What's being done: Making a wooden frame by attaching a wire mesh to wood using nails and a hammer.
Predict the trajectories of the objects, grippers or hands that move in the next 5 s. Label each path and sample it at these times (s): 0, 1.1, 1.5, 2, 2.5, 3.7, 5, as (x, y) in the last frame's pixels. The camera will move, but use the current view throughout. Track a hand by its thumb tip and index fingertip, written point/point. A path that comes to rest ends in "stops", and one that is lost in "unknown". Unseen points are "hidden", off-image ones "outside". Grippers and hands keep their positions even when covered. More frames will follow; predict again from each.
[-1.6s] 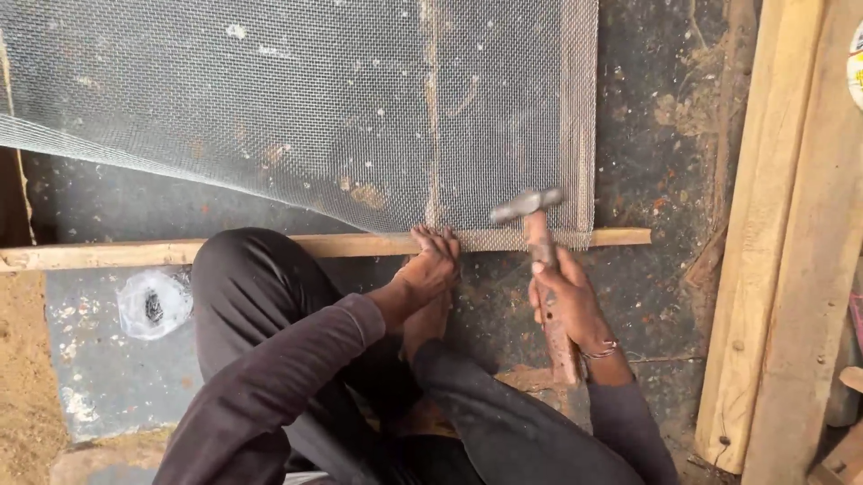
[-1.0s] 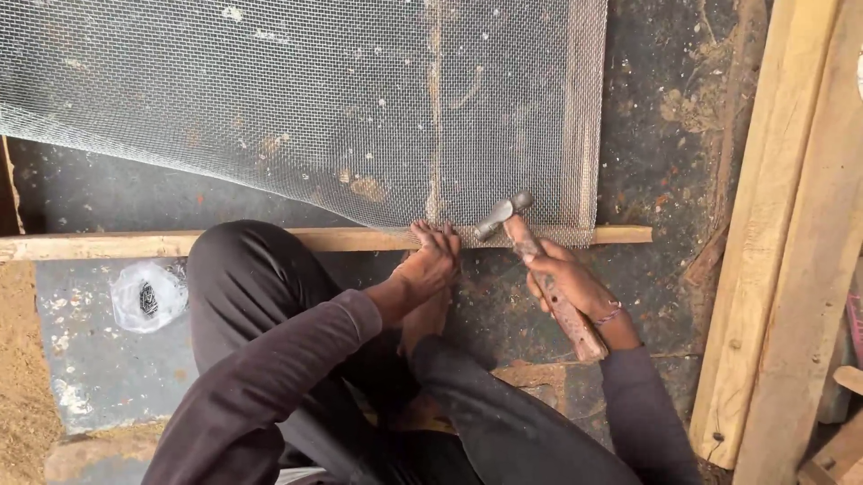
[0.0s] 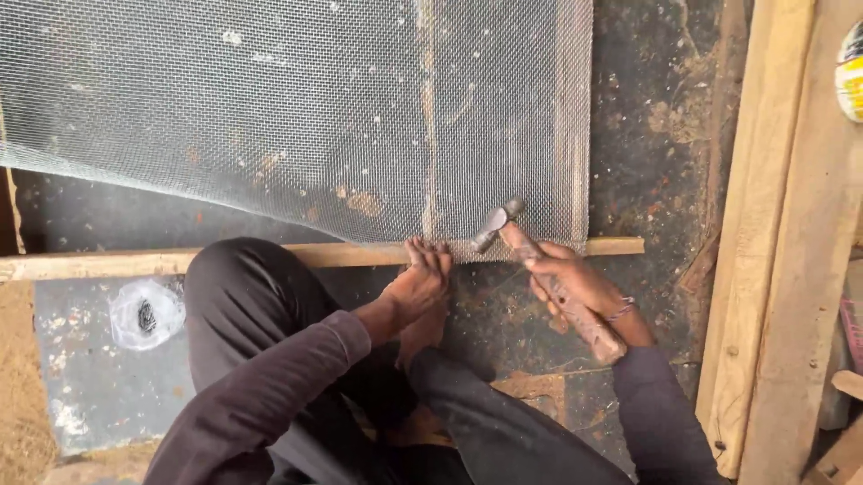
ball-peen hammer with wooden handle: (546, 276) (521, 300) (513, 319) (586, 356) (548, 360) stops
wooden frame with wire mesh: (297, 97) (297, 97) (297, 97) (408, 90) (462, 122) (333, 118) (333, 118)
left hand: (433, 276)/(443, 245) (433, 282)/(444, 256) (432, 282)/(439, 262) (417, 268)/(407, 255) (408, 268)/(409, 262) (159, 343)/(155, 340) (161, 385)/(165, 379)
right hand: (531, 262)/(521, 261) (499, 305)/(519, 273) (489, 328)/(508, 297) (548, 358)/(575, 342) (611, 253)/(634, 226) (449, 261)/(459, 245) (514, 280)/(512, 263)

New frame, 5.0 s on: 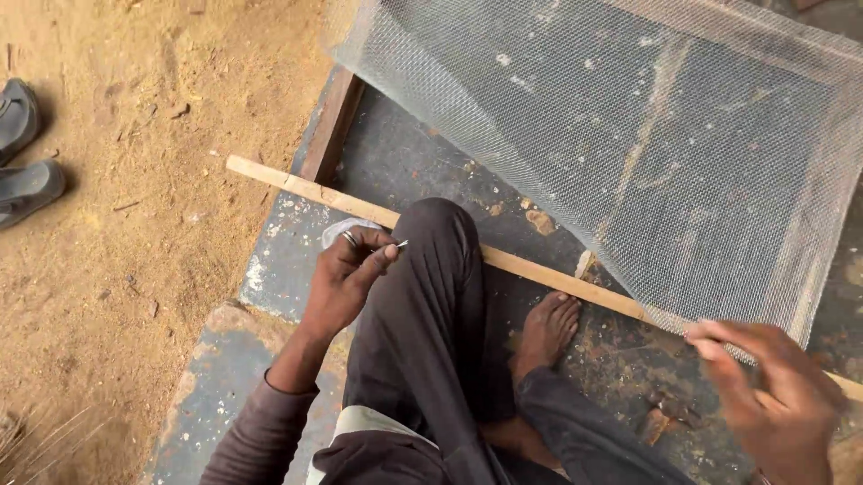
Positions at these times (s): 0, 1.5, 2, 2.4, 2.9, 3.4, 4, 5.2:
wooden frame with wire mesh: (593, 155) (593, 155) (593, 155) (593, 155) (593, 155) (593, 155) (593, 155) (618, 232)
small metal nail: (401, 244) (592, 335) (615, 340) (597, 332) (616, 392) (602, 443) hidden hidden
small metal nail: hidden (606, 340) (628, 345) hidden hidden hidden hidden hidden
left hand: (392, 254)/(391, 252) (578, 330)/(580, 332) (603, 333)/(606, 342) (583, 327)/(595, 322) (601, 392)/(607, 381) (594, 433)/(583, 407) (641, 341)/(658, 322) (590, 341)/(604, 327)
right hand: (714, 355)/(721, 340) (601, 352)/(613, 329) (641, 358)/(640, 342) outside outside (610, 451)/(617, 439) (601, 386)/(592, 376) (645, 347)/(631, 347)

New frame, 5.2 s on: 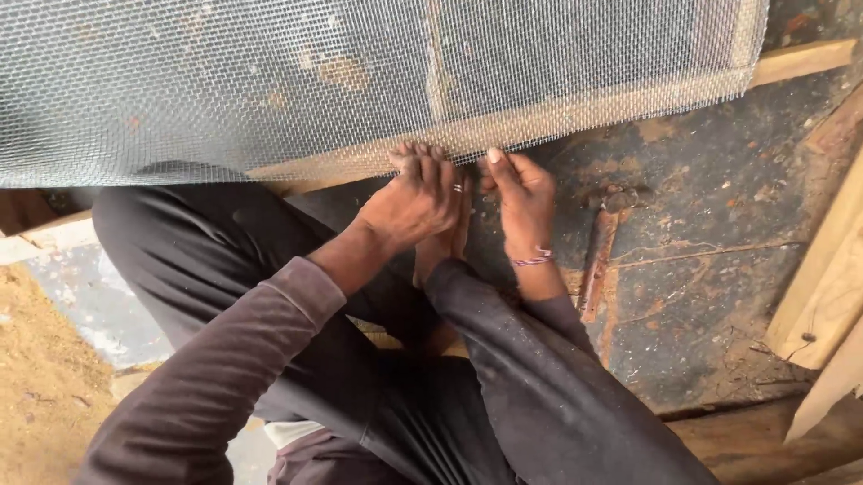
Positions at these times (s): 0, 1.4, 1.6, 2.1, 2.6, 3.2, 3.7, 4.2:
wooden frame with wire mesh: (364, 34) outside stops
left hand: (439, 189)/(445, 161) (437, 195)/(443, 163) (434, 197)/(446, 166) (435, 198)/(444, 168) (434, 201)/(444, 168) (426, 198)/(425, 178) (432, 133)/(430, 130) (437, 131)/(435, 125)
right hand: (496, 155)/(487, 160) (455, 132)/(457, 122) (451, 135)/(454, 128) (447, 126)/(448, 109) (444, 124)/(446, 101) (449, 134)/(451, 129) (451, 141)/(449, 118) (437, 159)/(466, 98)

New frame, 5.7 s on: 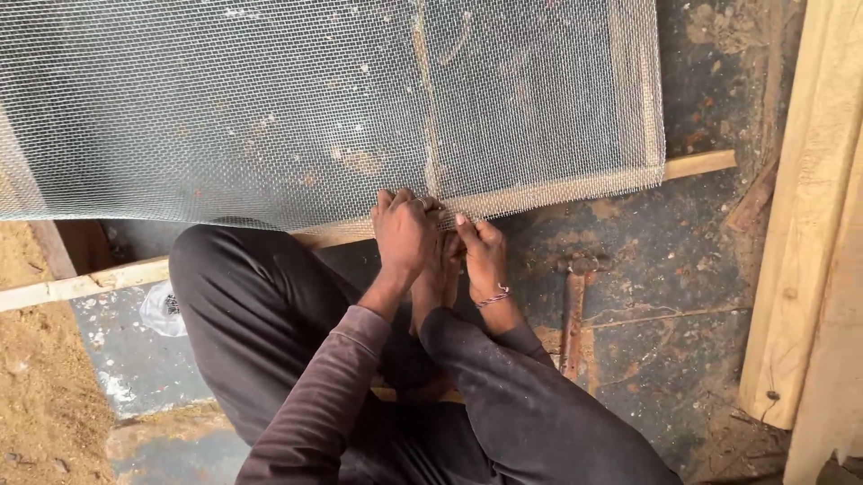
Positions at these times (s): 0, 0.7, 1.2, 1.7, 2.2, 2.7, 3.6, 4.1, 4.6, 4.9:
ball-peen hammer with wooden handle: (573, 317) (589, 315) (493, 260) (479, 260) (491, 256) (494, 256) (493, 247) (489, 242) (478, 245) (515, 236)
left hand: (441, 210)/(435, 206) (443, 209)/(436, 207) (442, 213)/(437, 212) (441, 214)/(438, 214) (440, 211)/(437, 209) (435, 215)/(438, 205) (432, 251)/(428, 224) stops
right hand: (463, 219)/(462, 239) (584, 301)/(584, 310) (501, 293)/(504, 266) (497, 292)/(494, 270) (499, 287)/(499, 264) (501, 290)/(503, 264) (497, 282)/(497, 257) (499, 278)/(498, 252) (490, 278)/(487, 262) (510, 263)/(513, 237)

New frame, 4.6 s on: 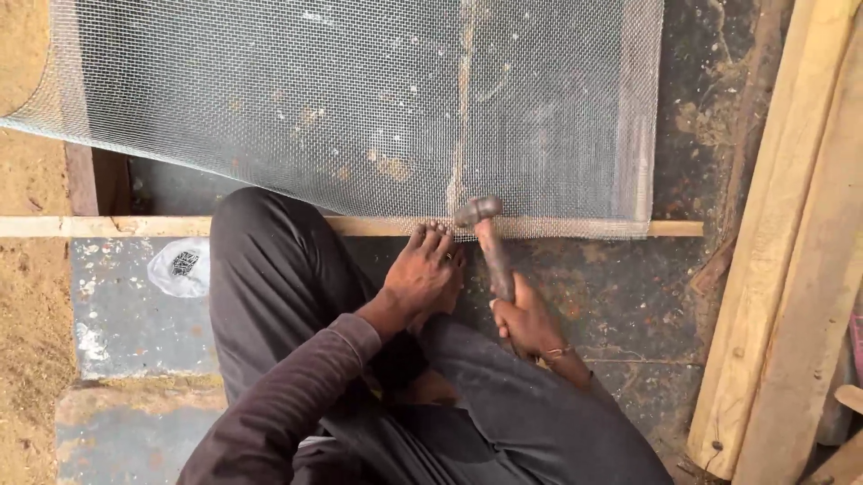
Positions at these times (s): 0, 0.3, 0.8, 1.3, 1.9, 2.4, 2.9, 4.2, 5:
ball-peen hammer with wooden handle: (498, 269) (538, 263) (508, 275) (534, 263) (496, 275) (510, 286) (570, 360) (572, 334) (572, 334)
wooden frame with wire mesh: (364, 74) (364, 74) (364, 74) (364, 74) (364, 74) (364, 74) (412, 76) (446, 82) (416, 88)
left hand: (447, 275)/(452, 251) (443, 274)/(449, 248) (442, 274)/(446, 246) (439, 274)/(447, 237) (445, 269)/(449, 238) (448, 269)/(460, 243) (435, 254)/(455, 230) (441, 237)/(461, 219) (460, 250)/(475, 236)
right hand: (497, 304)/(495, 290) (523, 290)/(526, 269) (502, 299)/(523, 246) (514, 297)/(550, 250) (491, 302)/(499, 256) (504, 320)/(524, 280) (442, 269)/(451, 254) unknown

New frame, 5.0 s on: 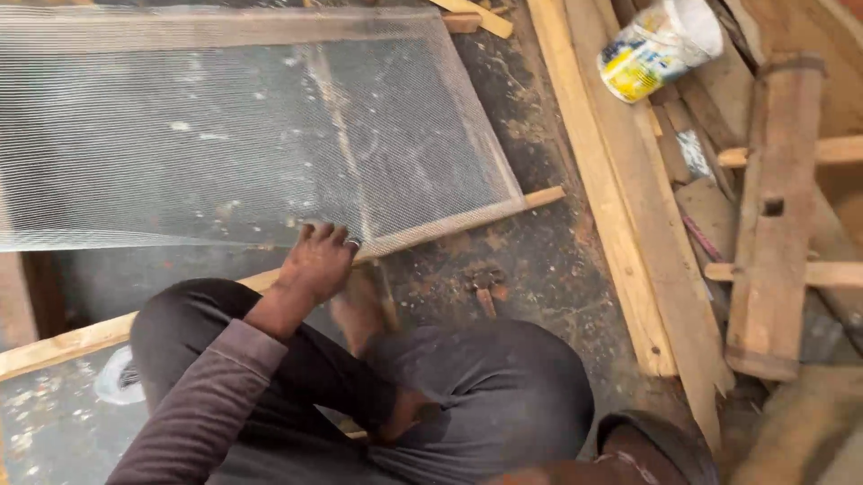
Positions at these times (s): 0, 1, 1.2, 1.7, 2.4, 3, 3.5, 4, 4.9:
wooden frame with wire mesh: (249, 141) (247, 143) (241, 142) (230, 143) (233, 159) (215, 164) stops
small metal nail: hidden hidden hidden hidden hidden (364, 293) (319, 255) (297, 263) (297, 270)
left hand: (345, 261)/(355, 247) (306, 288)/(303, 281) (309, 290)/(305, 284) (297, 276)/(284, 295) (288, 274)/(295, 290) (294, 275)/(301, 293) stops
right hand: outside (340, 283)/(328, 295) (333, 261)/(322, 278) (328, 265)/(326, 277) (321, 271)/(318, 285) (369, 287)/(367, 274) (321, 254)/(317, 248) (297, 260)/(295, 253) (297, 263)/(293, 258)

